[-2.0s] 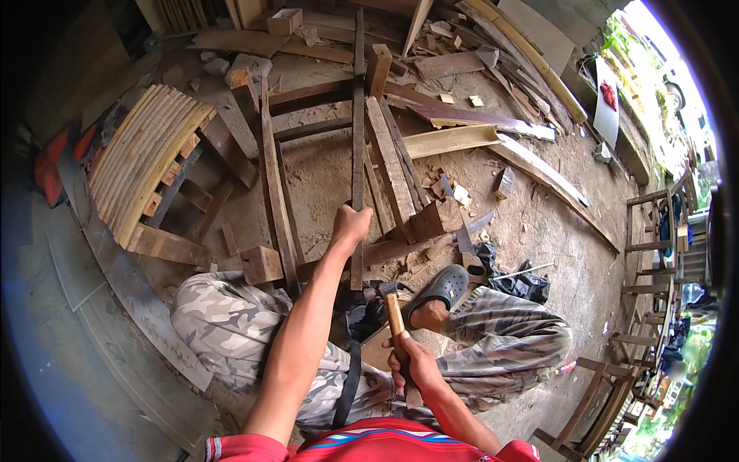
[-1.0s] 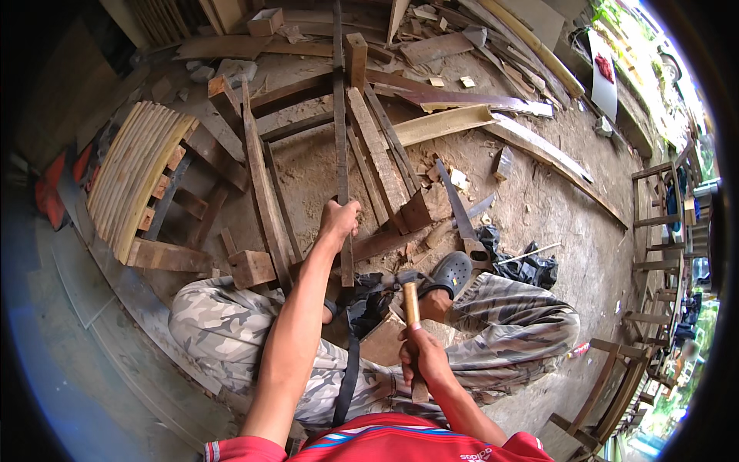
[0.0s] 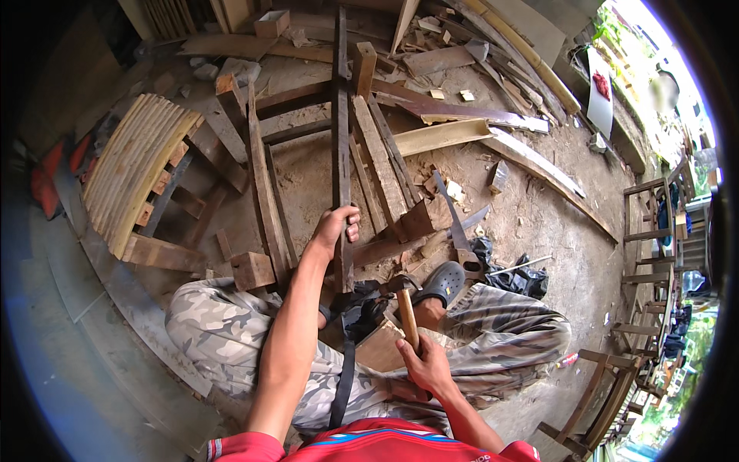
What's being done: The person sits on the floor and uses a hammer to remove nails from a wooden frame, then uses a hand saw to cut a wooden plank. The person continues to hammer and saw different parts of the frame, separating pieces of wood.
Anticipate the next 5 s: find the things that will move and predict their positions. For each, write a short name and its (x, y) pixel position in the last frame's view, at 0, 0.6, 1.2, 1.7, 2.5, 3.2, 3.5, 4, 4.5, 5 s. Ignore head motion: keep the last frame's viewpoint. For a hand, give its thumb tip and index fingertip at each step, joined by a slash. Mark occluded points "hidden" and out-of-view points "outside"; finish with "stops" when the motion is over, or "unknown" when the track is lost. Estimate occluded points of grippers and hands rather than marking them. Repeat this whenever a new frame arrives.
claw hammer with wooden handle: (409, 323) (431, 324) (415, 320) (420, 300) (422, 324) (431, 313) (426, 313) (453, 311) (418, 331) (422, 332)
long dark wooden slat: (341, 152) (341, 147) (339, 148) (340, 148) (354, 147) (345, 153) (342, 152) (349, 151) (356, 147) (349, 146)
left hand: (356, 206)/(356, 210) (356, 171)/(367, 170) (360, 176)/(359, 176) (357, 178)/(359, 177) (378, 187)/(380, 184) (364, 192)/(371, 180) (361, 194)/(368, 181) (370, 193)/(375, 182) (380, 179)/(380, 181) (375, 175)/(373, 182)
right hand: (400, 342)/(407, 347) (426, 336)/(436, 325) (423, 302)/(433, 294) (414, 289)/(428, 288) (404, 340)/(416, 359) (413, 331)/(430, 351) (407, 333)/(427, 352) (433, 317)/(437, 343) (398, 337)/(410, 339) (404, 310)/(422, 321)

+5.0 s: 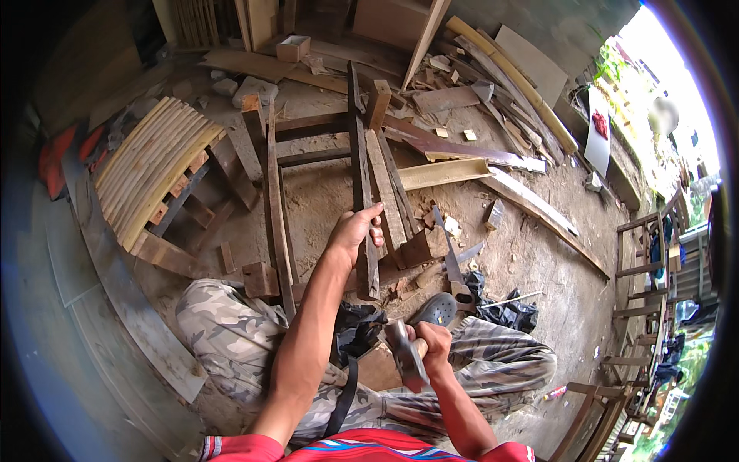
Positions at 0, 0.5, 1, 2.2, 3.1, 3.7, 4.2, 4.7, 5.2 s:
claw hammer with wooden handle: (416, 350) (414, 328) (413, 329) (398, 316) (402, 316) (401, 312) (405, 304) (397, 319) (405, 320)
long dark wooden slat: (360, 176) (363, 174) (363, 176) (360, 166) (358, 165) stops
left hand: (382, 204)/(379, 211) (388, 211)/(382, 221) (382, 223)/(364, 223) (370, 222)/(354, 211) (374, 220)/(367, 218) (365, 212)/(368, 220) stops
right hand: (401, 329)/(416, 340) (404, 339)/(413, 344) (414, 344)/(417, 350) (395, 325)/(399, 333) (397, 324)/(394, 338) (394, 321)/(396, 335) (399, 311)/(395, 329) (392, 326)/(397, 338) (392, 336)/(398, 342)

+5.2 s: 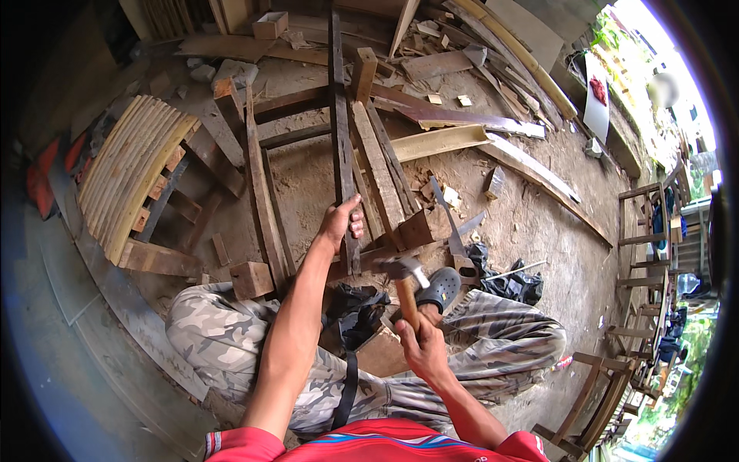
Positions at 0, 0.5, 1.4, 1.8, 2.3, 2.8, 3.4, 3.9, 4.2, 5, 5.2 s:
claw hammer with wooden handle: (408, 306) (413, 308) (397, 322) (395, 325) (417, 313) (401, 320) (403, 356) (404, 325) (409, 343) (397, 345) (396, 317)
long dark wooden slat: (342, 143) (341, 142) (342, 149) (343, 145) (353, 149) (347, 150) (346, 155) stops
left hand: (358, 195)/(359, 202) (356, 195)/(356, 202) (353, 199)/(353, 206) (355, 195)/(355, 202) (379, 210)/(376, 220) (371, 217)/(356, 215) (368, 220)/(347, 214) stops
right hand: (395, 324)/(401, 329) (390, 323)/(396, 323) (379, 331)/(388, 330) (376, 330)/(388, 332) (408, 326)/(413, 330) (409, 331)/(415, 329) (403, 329)/(417, 332) (408, 326)/(410, 321) (405, 324)/(406, 319) (401, 323)/(405, 320) (412, 315)/(415, 312)

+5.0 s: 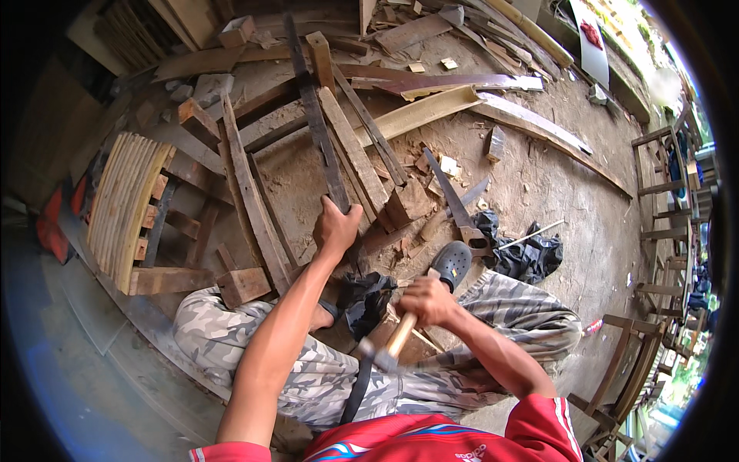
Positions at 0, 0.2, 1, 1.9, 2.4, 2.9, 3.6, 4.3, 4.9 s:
claw hammer with wooden handle: (402, 331) (400, 301) (395, 311) (391, 306) (401, 291) (389, 313) (429, 286) (408, 287) (387, 258)
long dark wooden slat: (323, 148) (322, 147) (322, 149) (323, 148) (323, 148) (319, 148) (305, 147) (299, 146) (299, 154)
left hand: (354, 206)/(331, 203) (353, 204)/(331, 203) (352, 204)/(333, 203) (353, 200)/(333, 202) (354, 199)/(334, 199) (351, 203)/(331, 203) (327, 186)/(335, 194) (315, 178)/(329, 185) (316, 190)/(336, 191)
right hand: (404, 308)/(407, 304) (417, 298)/(420, 293) (412, 292)/(412, 288) (406, 291)/(410, 288) (420, 280)/(423, 280) (404, 280)/(411, 277) (446, 293)/(453, 293) (412, 296)/(419, 290) (364, 289)/(355, 266)

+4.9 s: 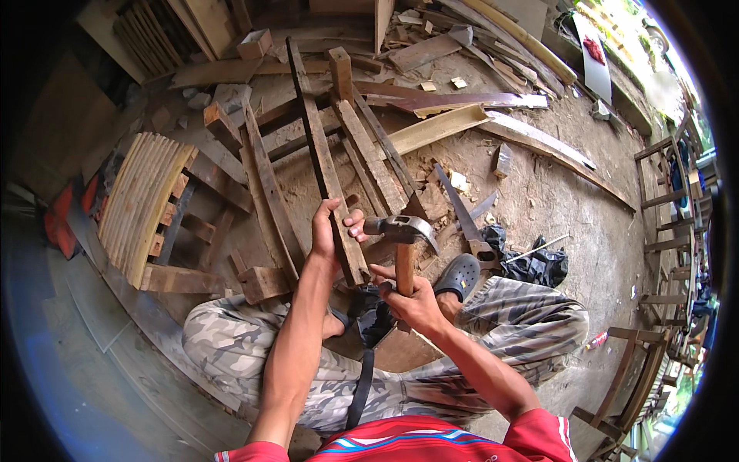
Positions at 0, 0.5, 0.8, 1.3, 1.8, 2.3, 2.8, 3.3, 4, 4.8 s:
claw hammer with wooden handle: (404, 263) (386, 260) (395, 258) (427, 275) (407, 255) (523, 217) (489, 243) (477, 249) (425, 273) hidden
long dark wooden slat: (323, 162) (324, 162) (324, 164) (326, 162) (324, 160) (317, 163) (336, 156) (354, 153) (356, 155) (347, 135)
left hand: (338, 198)/(356, 199) (342, 201)/(360, 204) (337, 201)/(361, 202) (343, 191)/(361, 198) (353, 198)/(359, 201) (337, 202)/(344, 206) (367, 208)/(348, 211) (395, 240)/(372, 216) (413, 269)/(387, 233) (342, 231)/(325, 220)
right hand: (382, 293)/(373, 271) (370, 295)/(374, 279) (382, 288)/(387, 277) (399, 284)/(403, 280) (383, 280)/(383, 281) (491, 229)/(493, 221) (474, 260)/(475, 259) (484, 266)/(488, 256) (427, 262)/(429, 262) (402, 271)/(423, 261)

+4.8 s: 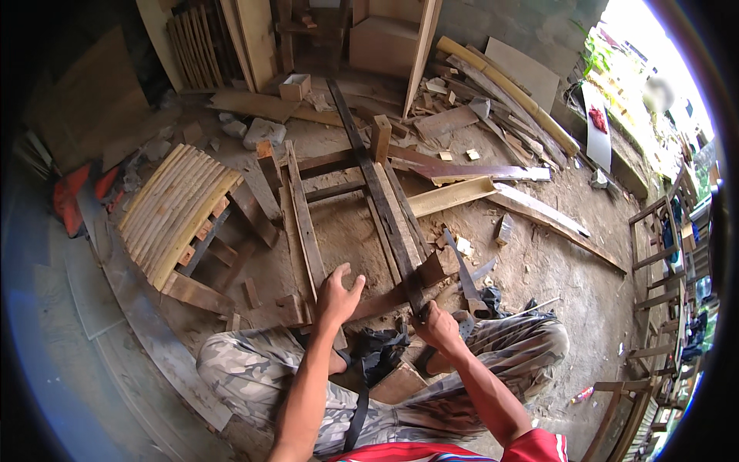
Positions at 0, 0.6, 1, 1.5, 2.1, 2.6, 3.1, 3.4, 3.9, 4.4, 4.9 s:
long dark wooden slat: (376, 194) (376, 196) (372, 197) (381, 207) (381, 205) (380, 204) (379, 210) (376, 211) (371, 209) stops
left hand: (364, 278)/(348, 267) (407, 296)/(388, 280) (414, 274)/(404, 269) (410, 282)/(399, 268) (407, 269)/(396, 253) (403, 259)/(392, 249) (403, 265)/(395, 272) (397, 272)/(393, 271) (389, 262)/(388, 263) (394, 260)/(389, 260) (392, 260)/(389, 257)
right hand: (410, 319)/(428, 313) (421, 310)/(440, 304) (418, 318)/(430, 318) (418, 323)/(426, 323) (414, 313)/(421, 314) (417, 302)/(416, 305) (419, 311)/(410, 311) (415, 310)/(406, 311) (411, 301)/(405, 307) (407, 299)/(403, 303) (396, 313)/(407, 299)

